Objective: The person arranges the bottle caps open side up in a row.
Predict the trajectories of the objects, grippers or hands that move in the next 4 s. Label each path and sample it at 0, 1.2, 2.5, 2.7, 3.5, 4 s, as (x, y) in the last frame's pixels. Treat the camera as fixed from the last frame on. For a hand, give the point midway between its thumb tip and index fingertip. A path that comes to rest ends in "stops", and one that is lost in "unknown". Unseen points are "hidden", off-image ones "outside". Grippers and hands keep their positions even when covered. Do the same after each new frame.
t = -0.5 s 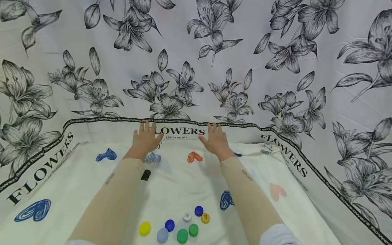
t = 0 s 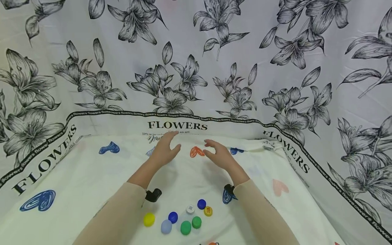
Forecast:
dark blue bottle cap: (202, 204) (202, 203) (200, 181) (201, 181) (200, 179) (200, 178)
left hand: (175, 138) (197, 203) (193, 182) stops
right hand: (199, 145) (202, 201) (197, 180) stops

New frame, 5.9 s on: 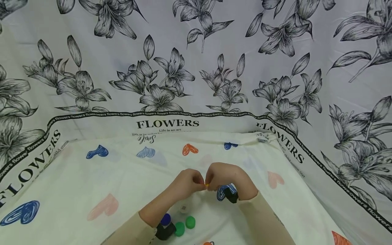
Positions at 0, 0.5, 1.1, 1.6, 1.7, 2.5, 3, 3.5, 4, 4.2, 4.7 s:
small golden yellow bottle cap: (206, 186) (202, 176) stops
white bottle cap: (184, 208) (184, 208) (184, 208) (184, 208) (184, 208) (184, 208) (184, 209) (183, 198) (183, 176) (183, 176) (183, 180)
left hand: (200, 189) (195, 177) (195, 179) (196, 181) (196, 181) (184, 188) (177, 213) (177, 201) (177, 179) stops
right hand: (204, 191) (200, 176) (201, 175) (201, 177) (201, 177) (190, 185) (184, 211) (180, 202) (179, 180) stops

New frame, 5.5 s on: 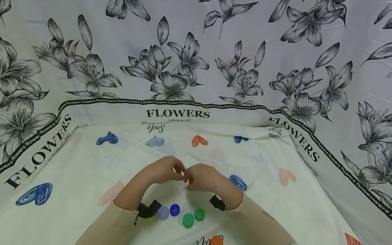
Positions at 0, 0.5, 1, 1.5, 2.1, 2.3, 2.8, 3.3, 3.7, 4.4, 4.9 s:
dark blue bottle cap: (175, 210) (175, 211) (177, 198) (182, 174) (182, 168) (182, 171) (181, 174) stops
green bottle cap: (200, 214) (200, 214) (200, 214) (200, 214) (200, 214) (200, 214) (200, 214) (200, 214) (200, 214) (194, 206) (180, 170)
left hand: (179, 179) (168, 215) (170, 202) (173, 176) (173, 172) (174, 174) (174, 176) (171, 173) (186, 197) (191, 212) (175, 173)
right hand: (181, 187) (178, 213) (176, 202) (179, 177) (182, 170) (182, 172) (181, 178) (181, 178) (196, 205) (196, 210) (177, 174)

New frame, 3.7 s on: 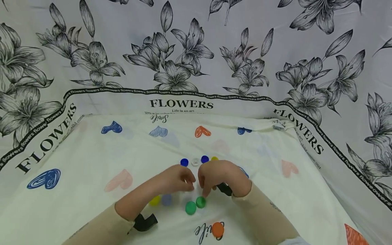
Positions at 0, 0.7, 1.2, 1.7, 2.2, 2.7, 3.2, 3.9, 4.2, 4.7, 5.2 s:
green bottle cap: (201, 202) (196, 194) (182, 159) (178, 157) (175, 160) (173, 161) stops
pale blue bottle cap: (167, 200) (167, 200) (167, 200) (167, 200) (167, 200) (167, 200) (167, 200) (164, 200) (165, 195) (168, 175) (171, 175)
left hand: (188, 185) (193, 199) (178, 162) (171, 158) (167, 160) (164, 162) (164, 179) (157, 204) (158, 199) (162, 176) (163, 174)
right hand: (197, 193) (198, 198) (180, 163) (175, 156) (172, 159) (173, 159) (171, 171) (165, 206) (164, 201) (166, 178) (169, 173)

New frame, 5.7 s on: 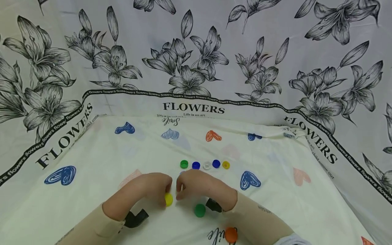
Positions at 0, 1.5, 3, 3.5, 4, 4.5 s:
bright yellow bottle cap: (168, 199) (198, 179) stops
larger green bottle cap: (200, 210) (200, 210) (213, 178) (211, 177) stops
left hand: (161, 199) (191, 176) (206, 181) (203, 175) (205, 176) (225, 217)
right hand: (173, 196) (196, 176) (211, 183) (206, 175) (207, 172) (234, 215)

